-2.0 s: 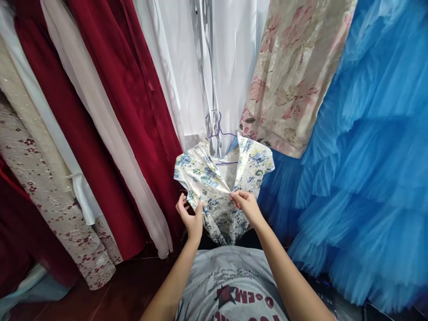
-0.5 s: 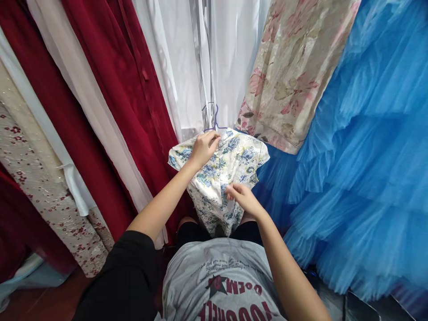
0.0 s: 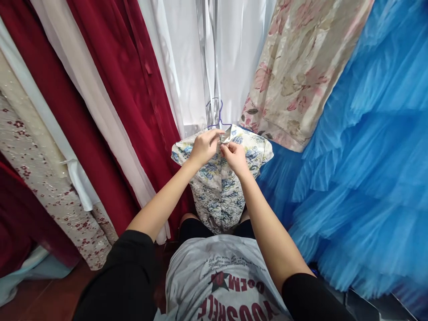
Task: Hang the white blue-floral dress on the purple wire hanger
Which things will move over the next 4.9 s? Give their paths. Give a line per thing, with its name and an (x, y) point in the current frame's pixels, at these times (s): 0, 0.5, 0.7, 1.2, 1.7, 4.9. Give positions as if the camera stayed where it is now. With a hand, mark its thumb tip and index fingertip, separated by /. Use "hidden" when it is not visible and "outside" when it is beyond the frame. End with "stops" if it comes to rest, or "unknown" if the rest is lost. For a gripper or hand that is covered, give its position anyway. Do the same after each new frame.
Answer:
white blue-floral dress: (221, 177) (223, 170) (230, 181) (237, 205) (247, 198) (194, 181)
left hand: (218, 138)/(225, 134) (177, 154)/(173, 155) (196, 172)/(193, 173) (243, 163)/(248, 159) (230, 203)/(225, 206) unknown
right hand: (220, 145)/(222, 152) (223, 169)/(223, 175) (249, 165)/(250, 173) (245, 162)/(234, 172) (258, 173)/(258, 172) (211, 258)/(190, 174)

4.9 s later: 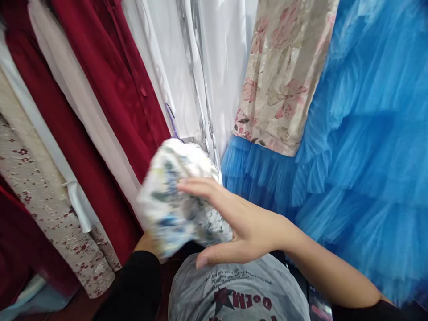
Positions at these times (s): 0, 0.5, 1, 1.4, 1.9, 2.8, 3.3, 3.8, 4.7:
white blue-floral dress: (182, 198) (203, 194) (210, 192) (214, 191) (214, 189) (215, 188) (211, 186) (214, 188) (211, 179)
right hand: (201, 275)/(176, 192) (216, 212)/(205, 203) (231, 189)/(234, 199) (218, 202)/(220, 211) (220, 201)/(222, 208) (221, 215)/(225, 211) (221, 217)/(228, 218) (210, 150)/(210, 159) (210, 167)/(213, 173)

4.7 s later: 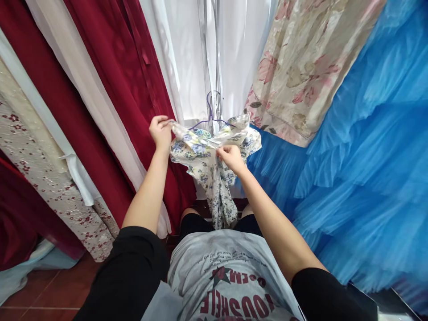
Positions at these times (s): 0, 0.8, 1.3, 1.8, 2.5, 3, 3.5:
white blue-floral dress: (215, 163) (241, 189) (225, 204) (242, 174) (219, 169) (220, 168) (222, 165)
left hand: (173, 126)/(168, 120) (221, 168)/(220, 166) (233, 172)/(234, 171) (221, 176)/(220, 176) (173, 155)/(177, 152) unknown
right hand: (216, 150)/(219, 157) (254, 167)/(248, 170) (232, 186)/(233, 182) (259, 123)/(260, 127) (232, 128)/(238, 128) stops

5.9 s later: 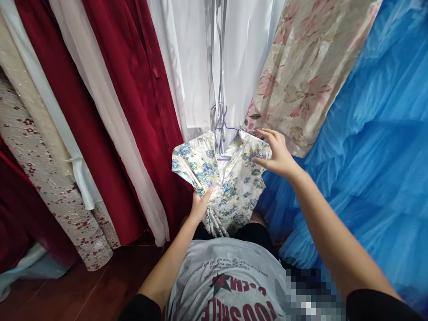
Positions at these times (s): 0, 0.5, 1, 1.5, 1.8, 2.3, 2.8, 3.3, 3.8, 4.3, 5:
white blue-floral dress: (223, 180) (222, 179) (228, 176) (229, 179) (228, 175) (225, 179) (225, 179) (228, 172) (244, 186) (243, 217) (219, 195)
left hand: (212, 188)/(208, 182) (211, 192)/(205, 185) (234, 194)/(244, 193) (235, 155)/(236, 157) (229, 133)/(231, 134) (225, 147)/(232, 141) (223, 143)/(229, 141) (181, 153)/(178, 152) (232, 174)/(232, 172) unknown
right hand: (251, 160)/(256, 140) (224, 188)/(227, 198) (236, 193)/(242, 202) (236, 198)/(248, 204) (234, 196)/(240, 204) (225, 139)/(226, 149) (226, 149)/(228, 152) (224, 162)/(225, 165) (262, 173)/(259, 179) (241, 203)/(236, 200) (241, 165)/(240, 159)

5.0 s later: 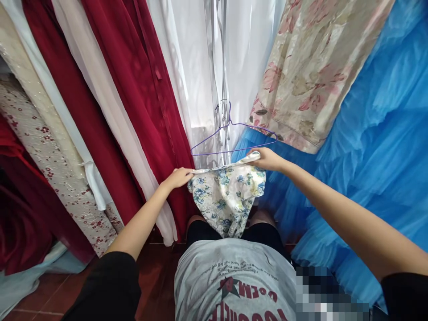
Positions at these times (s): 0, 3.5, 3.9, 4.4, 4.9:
white blue-floral dress: (226, 194) (214, 175) (216, 172) (214, 169) (212, 165)
left hand: (195, 175)/(195, 177) (193, 184)/(201, 182) (218, 188)/(214, 189) (222, 194)/(220, 190) (225, 195)/(222, 202)
right hand: (247, 163)/(246, 158) (230, 184)/(229, 187) (230, 181)/(232, 188) (219, 184)/(226, 195) (221, 149)/(225, 159)

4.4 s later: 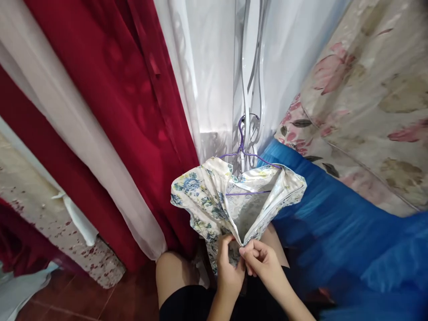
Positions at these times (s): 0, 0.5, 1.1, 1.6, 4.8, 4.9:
white blue-floral dress: (231, 210) (230, 207) (238, 217) (241, 223) (254, 226) (252, 227)
left hand: (241, 250)/(238, 242) (244, 253)/(241, 264) (255, 268)/(253, 279) (257, 274)/(253, 282) (231, 231)/(227, 238) (216, 215)/(214, 223)
right hand: (240, 250)/(248, 261) (246, 198)/(251, 215) (252, 189)/(254, 198) (251, 191)/(250, 200) (297, 169)/(296, 171) unknown

